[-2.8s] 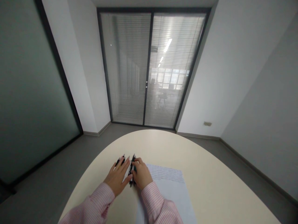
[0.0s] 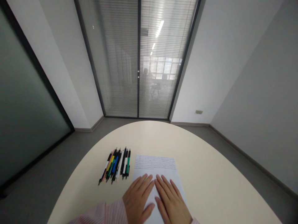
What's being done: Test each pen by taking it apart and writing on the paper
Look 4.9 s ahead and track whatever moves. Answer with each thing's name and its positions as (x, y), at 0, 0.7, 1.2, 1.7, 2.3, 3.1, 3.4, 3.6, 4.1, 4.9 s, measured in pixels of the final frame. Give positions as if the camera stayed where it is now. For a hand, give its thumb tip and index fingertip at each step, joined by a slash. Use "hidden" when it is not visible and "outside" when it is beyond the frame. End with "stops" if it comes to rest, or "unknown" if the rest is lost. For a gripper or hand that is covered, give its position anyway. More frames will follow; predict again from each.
green pen with black grip: (128, 164) (128, 164) (128, 164) (128, 164) (128, 164) (128, 164) (128, 164) (128, 164) (129, 160) (143, 166)
left hand: (152, 201)/(155, 182) (152, 201)/(155, 182) (152, 202)/(155, 182) (153, 202)/(155, 182) (151, 201)/(154, 182) (151, 203)/(154, 182) (151, 203)/(154, 182) (151, 202)/(154, 182) (132, 169)/(138, 167) (141, 172)/(140, 165)

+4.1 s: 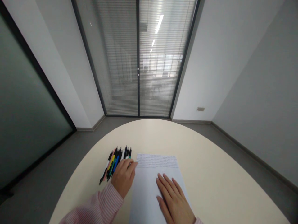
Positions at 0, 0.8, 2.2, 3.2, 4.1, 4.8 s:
green pen with black grip: (129, 159) (144, 165) (163, 178) stops
left hand: (133, 168)/(139, 166) (143, 172)/(141, 164) (146, 182)/(147, 177) (146, 181)/(150, 175) (145, 179)/(147, 179) (146, 182)/(148, 175)
right hand: (160, 196)/(156, 180) (160, 196)/(156, 179) (176, 179)/(171, 175) stops

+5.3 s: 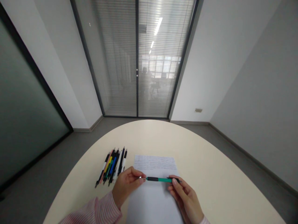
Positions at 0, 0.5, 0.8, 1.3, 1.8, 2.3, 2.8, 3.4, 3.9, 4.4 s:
green pen with black grip: (163, 180) (164, 179) (164, 179) (164, 183) (170, 192) (174, 184) (184, 180) (179, 183) (182, 181) (181, 181)
small pen spring: hidden (146, 177) (146, 177) (146, 180) (146, 183) (144, 176) stops
thin ink refill: hidden hidden hidden hidden hidden (151, 179) (161, 169) (154, 177) (139, 171) (151, 183)
left hand: (143, 180)/(140, 178) (138, 178)/(143, 178) (136, 179)/(141, 164) (143, 183)/(146, 186) (147, 185)/(149, 186) (142, 178)/(145, 179) (142, 182)/(140, 190) (147, 184)/(147, 178) (132, 175)/(132, 174) (153, 201)/(155, 199)
right hand: (173, 180)/(170, 177) (174, 179)/(171, 176) (173, 180)/(171, 176) (174, 181)/(169, 177) (165, 190)/(159, 187) (169, 177)/(164, 178) (179, 172)/(175, 173) (172, 175)/(167, 178) (176, 172)/(172, 173) (176, 174)/(172, 172)

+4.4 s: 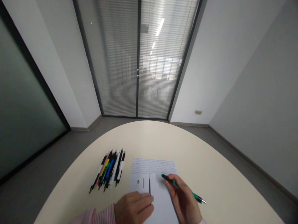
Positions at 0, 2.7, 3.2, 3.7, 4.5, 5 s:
green pen with black grip: (183, 188) (159, 191) (162, 185) (165, 185) (159, 190) (159, 193)
thin ink refill: (150, 189) (150, 195) (149, 193) (142, 184) (131, 171) (129, 169)
left hand: (153, 211)/(155, 208) outside (151, 210)/(152, 207) unknown
right hand: (178, 180)/(173, 177) (158, 201)/(154, 197) (161, 198)/(162, 198) (164, 198)/(165, 188) (163, 198)/(158, 189) (163, 200)/(157, 192)

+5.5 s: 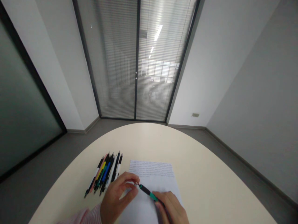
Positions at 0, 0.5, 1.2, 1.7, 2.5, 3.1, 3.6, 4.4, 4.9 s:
green pen with black grip: (155, 198) (155, 198) (158, 194) (158, 192) (158, 194) (158, 194) (159, 194) (165, 188) (165, 187)
small pen spring: hidden hidden (138, 190) (137, 185) (136, 178) (137, 178) (140, 188) (148, 182) (147, 181)
thin ink refill: (137, 184) (137, 185) (144, 175) (144, 174) (140, 181) (140, 181) hidden hidden hidden
left hand: (136, 188)/(139, 183) (136, 187)/(138, 181) (137, 185)/(137, 187) (137, 187)/(142, 183) (133, 177)/(131, 175) (135, 181)/(133, 179) (138, 190)/(140, 186) (133, 190)/(136, 185) (136, 185)/(138, 186)
right hand: (157, 205)/(152, 197) (159, 204)/(153, 196) (161, 200)/(156, 193) (161, 200)/(156, 192) (162, 200)/(156, 192) (164, 201)/(158, 191) (169, 202)/(159, 192) (174, 194)/(165, 185) (173, 194)/(164, 185)

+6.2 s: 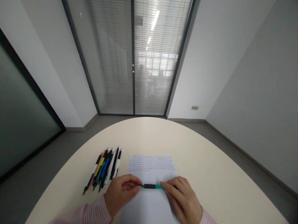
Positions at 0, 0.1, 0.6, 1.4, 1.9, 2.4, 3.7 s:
right hand: (171, 192)/(160, 184) (170, 193)/(161, 185) (167, 196)/(162, 193) (166, 196)/(161, 191) (165, 197)/(161, 193) (165, 197)/(162, 194) (165, 198)/(163, 194)

